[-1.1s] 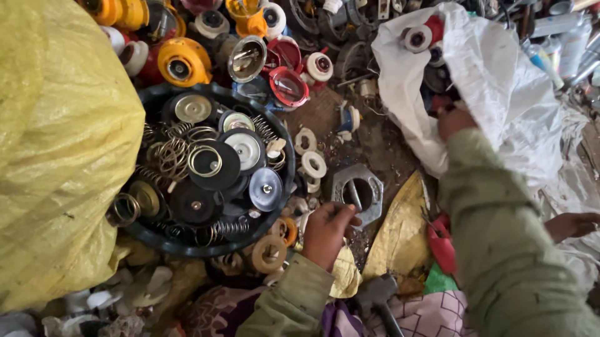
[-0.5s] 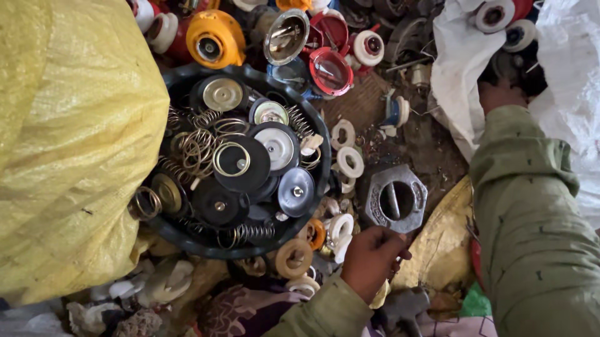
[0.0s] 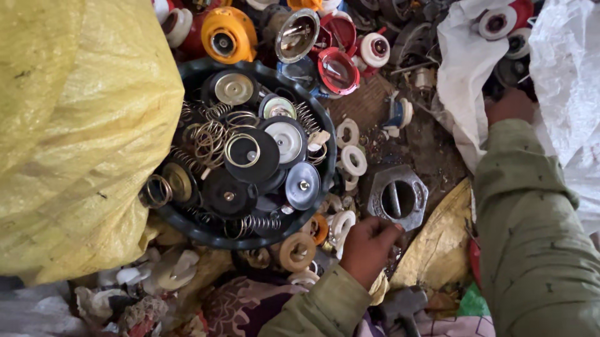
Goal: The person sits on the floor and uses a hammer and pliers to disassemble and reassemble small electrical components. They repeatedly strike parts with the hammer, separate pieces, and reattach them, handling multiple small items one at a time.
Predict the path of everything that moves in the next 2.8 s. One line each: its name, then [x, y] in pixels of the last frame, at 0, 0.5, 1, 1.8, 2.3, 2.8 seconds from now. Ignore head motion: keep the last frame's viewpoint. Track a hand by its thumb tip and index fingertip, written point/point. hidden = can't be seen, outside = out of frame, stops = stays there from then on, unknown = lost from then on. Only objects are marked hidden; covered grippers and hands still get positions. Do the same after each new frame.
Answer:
blue-grey gas regulator: [511, 74] [516, 77] [507, 215] outside [423, 269] [376, 225]
left hand: [398, 228]/[401, 237] [399, 227]/[400, 235] [376, 206]/[376, 209] outside/[458, 282] [405, 289]/[403, 244] [372, 251]/[365, 208]
right hand: [483, 97]/[504, 94] [501, 78]/[538, 60] [568, 245]/[537, 198] outside outside outside

